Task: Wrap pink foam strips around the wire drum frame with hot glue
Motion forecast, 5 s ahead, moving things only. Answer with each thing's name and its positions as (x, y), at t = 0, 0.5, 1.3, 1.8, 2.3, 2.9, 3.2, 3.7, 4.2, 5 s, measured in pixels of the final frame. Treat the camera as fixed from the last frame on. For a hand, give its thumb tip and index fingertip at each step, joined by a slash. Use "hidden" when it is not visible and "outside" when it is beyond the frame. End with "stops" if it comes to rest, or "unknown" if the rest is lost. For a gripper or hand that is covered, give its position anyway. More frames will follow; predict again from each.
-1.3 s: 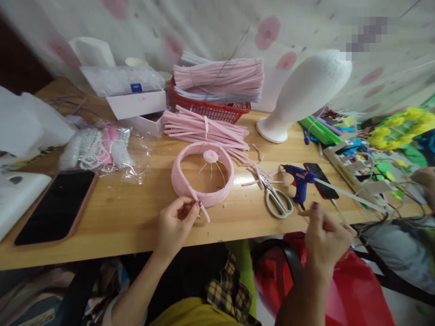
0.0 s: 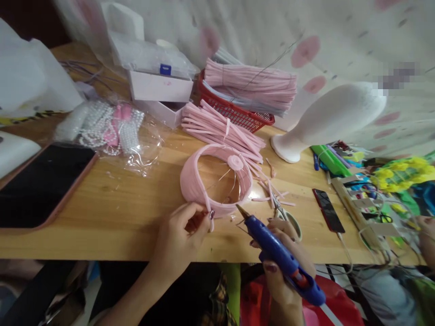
blue hot glue gun: (280, 255) (261, 250) (262, 249) (261, 246) (261, 245) (259, 248) (256, 247) (251, 253) (349, 226) (327, 217)
pink foam strip: (209, 208) (209, 207) (209, 207) (209, 207) (209, 208) (210, 208) (209, 208) (209, 209) (211, 212) (220, 214)
left hand: (208, 214)/(209, 224) (207, 215)/(209, 225) (207, 215)/(208, 225) (206, 215)/(209, 225) (208, 216)/(209, 225) (208, 216)/(209, 226) (208, 216)/(209, 226) (209, 216)/(210, 227) (210, 216)/(209, 223) (217, 211)/(213, 221)
right hand: (263, 264)/(257, 251) (249, 251)/(252, 250) (249, 250)/(248, 242) (246, 249)/(248, 243) (245, 246)/(248, 240) (247, 247)/(248, 239) (243, 247)/(245, 239) (241, 246)/(247, 241) (342, 223)/(321, 225) (229, 235)/(229, 224)

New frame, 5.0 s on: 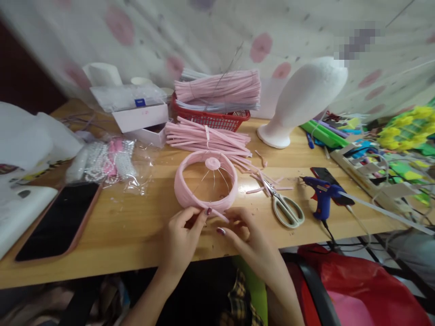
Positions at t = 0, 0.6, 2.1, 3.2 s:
pink foam strip: (212, 212) (218, 204) hidden hidden
left hand: (208, 209)/(208, 220) (206, 208)/(204, 217) (203, 218)/(201, 189) (217, 223)/(206, 194)
right hand: (222, 228)/(223, 219) (234, 198)/(235, 203) (240, 195)/(234, 198) (238, 196)/(232, 197)

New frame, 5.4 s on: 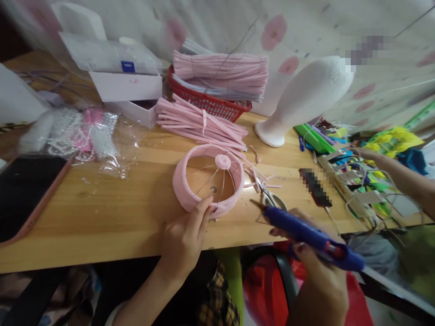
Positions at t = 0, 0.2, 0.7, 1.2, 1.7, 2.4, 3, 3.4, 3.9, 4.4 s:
blue hot glue gun: hidden (273, 234) (267, 233) (269, 232) (269, 233) (276, 234) (320, 206) (314, 203) (322, 207) (322, 207)
left hand: (210, 210)/(211, 200) (210, 211)/(210, 199) (210, 211)/(211, 201) (210, 211)/(211, 201) (210, 210)/(210, 200) (210, 210)/(210, 199) (209, 210)/(209, 199) (210, 211)/(208, 200) (208, 213)/(203, 200) (195, 211)/(191, 199)

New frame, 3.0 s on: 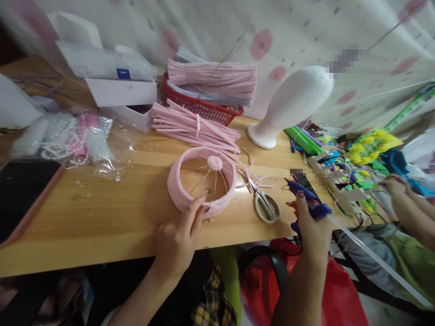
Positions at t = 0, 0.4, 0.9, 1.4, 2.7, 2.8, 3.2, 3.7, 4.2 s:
left hand: (203, 210)/(203, 199) (204, 210)/(202, 200) (201, 211)/(197, 200) (189, 211)/(185, 199) (182, 209)/(185, 195) (182, 209)/(185, 196) (182, 209)/(185, 197) (183, 209)/(186, 197) (185, 208)/(181, 199)
right hand: (297, 195)/(290, 206) (298, 213)/(299, 221) (225, 198)/(223, 193) (216, 206)/(216, 205) (207, 207)/(211, 203) stops

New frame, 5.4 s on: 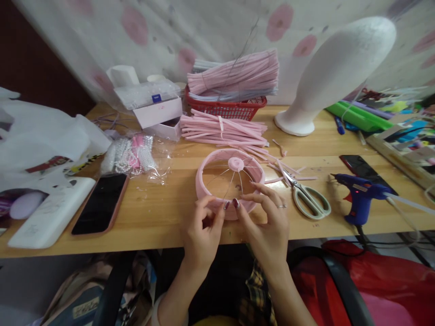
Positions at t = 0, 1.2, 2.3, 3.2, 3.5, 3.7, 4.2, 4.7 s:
pink-wrapped wire drum frame: (230, 183) (229, 184) (213, 191) (216, 188) (215, 190) (218, 188) (223, 188) (229, 185)
left hand: (222, 205)/(216, 199) (227, 204)/(216, 200) (192, 209)/(198, 199) (211, 207)/(220, 195) (208, 208)/(219, 196) (206, 209)/(217, 197) (207, 211)/(217, 197) (226, 205)/(226, 188)
right hand: (239, 201)/(243, 201) (242, 206)/(242, 200) (247, 204)/(243, 205) (235, 201)/(230, 204) (232, 204)/(229, 207) (246, 196)/(239, 202) (261, 210)/(253, 208) (251, 196)/(247, 182)

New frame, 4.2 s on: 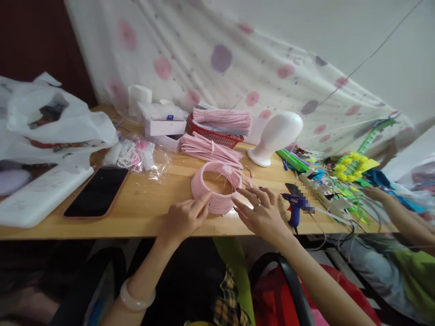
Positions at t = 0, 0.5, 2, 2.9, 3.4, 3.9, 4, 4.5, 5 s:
pink-wrapped wire drum frame: (216, 187) (220, 187) (224, 183) stops
left hand: (203, 203)/(211, 195) (216, 202)/(217, 190) (215, 198)/(210, 188) (209, 212)/(216, 189) (208, 212)/(214, 194) (204, 215)/(214, 205) (202, 213)/(211, 198) (203, 209)/(209, 196) (202, 208)/(210, 195)
right hand: (241, 205)/(235, 203) (234, 196)/(233, 185) (226, 199)/(224, 196) (222, 199)/(220, 196) stops

